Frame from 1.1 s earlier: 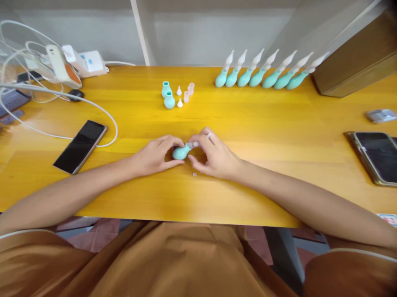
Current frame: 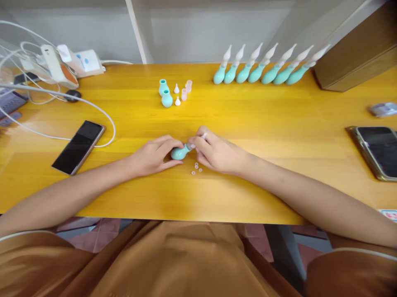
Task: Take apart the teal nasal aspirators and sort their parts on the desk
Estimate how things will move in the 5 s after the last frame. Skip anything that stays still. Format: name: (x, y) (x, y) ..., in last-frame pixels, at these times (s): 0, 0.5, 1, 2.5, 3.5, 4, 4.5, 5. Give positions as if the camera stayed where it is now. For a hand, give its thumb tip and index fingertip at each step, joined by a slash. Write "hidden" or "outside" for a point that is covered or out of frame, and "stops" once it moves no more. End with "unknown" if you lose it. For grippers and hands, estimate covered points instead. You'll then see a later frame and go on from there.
teal nasal aspirator: (181, 152) (181, 152) (182, 151) (183, 150) (183, 155) (176, 138) (176, 135) (230, 101)
left hand: (180, 162)/(182, 149) (181, 162)/(183, 149) (181, 162)/(182, 148) (182, 162)/(187, 145) (179, 157)/(183, 152) (176, 145)/(178, 135) (179, 143)/(176, 131) (176, 141)/(178, 131)
right hand: (198, 150)/(189, 146) (197, 150)/(185, 145) (190, 154)/(181, 133) (192, 158)/(181, 126) (190, 166)/(171, 135) (190, 152)/(185, 117) (194, 144)/(184, 117) (242, 86)/(223, 74)

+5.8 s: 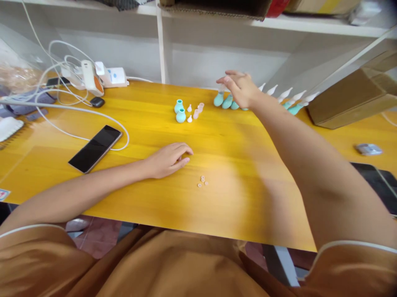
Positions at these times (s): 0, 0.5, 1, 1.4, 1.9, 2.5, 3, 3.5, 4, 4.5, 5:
white nozzle tip: (190, 119) (190, 119) (190, 119) (190, 119) (195, 136) (197, 149) (200, 147) (197, 151) (196, 153) (197, 153) (193, 153)
small clear ring: (199, 185) (199, 185) (199, 185) (199, 185) (199, 185) (198, 184) (190, 159) (189, 157) (187, 157) (188, 156) (189, 154)
left hand: (188, 159)/(191, 157) (189, 160)/(191, 157) (188, 160)/(192, 157) (188, 161)/(192, 157) (192, 180)/(198, 182) (196, 189)/(197, 190) (193, 163)/(186, 153) (191, 162)/(186, 153) (190, 162)/(188, 156) (190, 160)/(187, 155) (192, 157)/(186, 152)
right hand: (223, 78)/(216, 84) (223, 80)/(218, 86) (206, 108)/(200, 110) (197, 122)/(187, 121) (208, 135)/(198, 133) (209, 149)/(200, 147) (217, 147)/(206, 144) (216, 150)/(203, 148) (216, 152)/(204, 150) (216, 152)/(204, 149) (215, 154)/(199, 151)

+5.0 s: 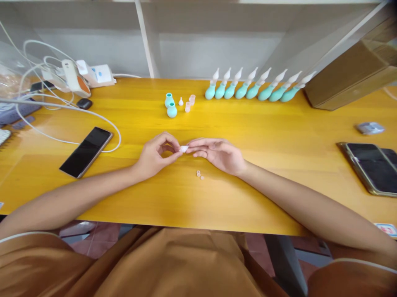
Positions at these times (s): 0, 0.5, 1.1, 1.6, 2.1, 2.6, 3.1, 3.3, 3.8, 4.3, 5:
white nozzle tip: (184, 148) (185, 150) (186, 151) (186, 151) (194, 138) stops
translucent pink chamber tube: (188, 106) (188, 106) (188, 106) (188, 106) (188, 106) (188, 106) (188, 106) (188, 106) (189, 110) (180, 141) (200, 142)
left hand: (184, 153)/(178, 149) (185, 156)/(177, 147) (186, 155)/(178, 147) (186, 155)/(177, 147) (175, 136)/(173, 139) (173, 136)/(172, 138) (173, 136)/(172, 138) (172, 136)/(172, 139) (174, 139)/(174, 141) (182, 153)/(176, 145) (187, 186)/(203, 182)
right hand: (207, 148)/(191, 146) (206, 147)/(191, 147) (206, 147)/(192, 147) (206, 147)/(192, 147) (205, 145)/(194, 141) (200, 149)/(188, 143) (195, 126)/(186, 117) (186, 118)/(180, 111) (190, 111)/(184, 110) (193, 159)/(172, 148) (205, 138)/(198, 138)

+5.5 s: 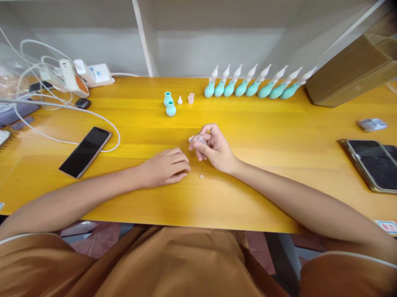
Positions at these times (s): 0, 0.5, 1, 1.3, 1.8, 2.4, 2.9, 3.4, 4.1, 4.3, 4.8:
translucent pink chamber tube: (198, 140) (195, 148) (197, 150) (191, 159) (190, 160) (189, 161) (189, 161) (188, 166) (188, 169) stops
small clear valve: hidden (187, 169) (185, 163) (186, 159) (186, 158) (185, 159) (184, 158) (183, 163) hidden hidden hidden
left hand: (186, 173)/(189, 174) (187, 172)/(188, 169) (185, 165)/(186, 164) (186, 163)/(181, 156) (186, 163)/(180, 156) (187, 162)/(179, 156) (187, 162)/(178, 156) (186, 169)/(179, 156) (186, 172)/(180, 157) stops
right hand: (194, 144)/(202, 138) (193, 153)/(188, 151) (195, 147)/(189, 147) (190, 153)/(186, 151) (188, 154)/(186, 153) (187, 156)/(186, 155) (187, 156)/(186, 154) (185, 162)/(184, 159) (184, 168)/(183, 164) stops

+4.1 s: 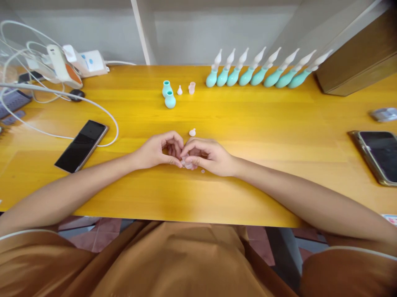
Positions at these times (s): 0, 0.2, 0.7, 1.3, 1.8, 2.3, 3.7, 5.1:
white nozzle tip: (192, 132) (192, 132) (192, 132) (192, 132) (192, 132) (192, 132) hidden (183, 145)
translucent pink chamber tube: (188, 164) (188, 164) (188, 164) (186, 157) (186, 155) (186, 156) (193, 140) (185, 151)
left hand: (186, 167)/(180, 151) (187, 168)/(179, 151) (187, 168)/(180, 152) (185, 162)/(178, 148) (185, 156)/(180, 151) (185, 156)/(179, 151) (181, 152)/(184, 153) (186, 151)/(182, 142)
right hand: (184, 163)/(183, 159) (185, 163)/(182, 160) (185, 165)/(182, 162) (186, 153)/(184, 150) (188, 150)/(185, 147) (187, 152)/(185, 149) (196, 133)/(191, 131) (179, 159)/(189, 144)

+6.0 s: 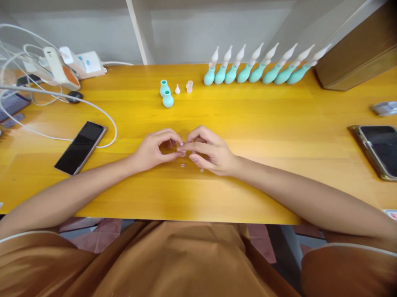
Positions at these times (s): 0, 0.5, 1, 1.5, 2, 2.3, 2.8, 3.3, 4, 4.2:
translucent pink chamber tube: (182, 152) (182, 152) (175, 141) (176, 142) (178, 148) (178, 147) (178, 149) (177, 147) (174, 141) (172, 138)
left hand: (184, 154)/(182, 148) (185, 156)/(181, 153) (181, 146)/(182, 142) (182, 148)/(183, 141) (184, 156)/(186, 147) (184, 155)/(186, 146) (184, 156)/(186, 148) (184, 155)/(185, 146) (182, 143)/(180, 147) (178, 138)/(177, 148)
right hand: (190, 158)/(178, 155) (189, 154)/(178, 153) (190, 144)/(185, 145) (189, 148)/(191, 147) (191, 154)/(199, 150) (190, 153)/(197, 149) (191, 156)/(197, 151) (189, 153)/(199, 150) (191, 153)/(194, 156) (190, 154)/(187, 156)

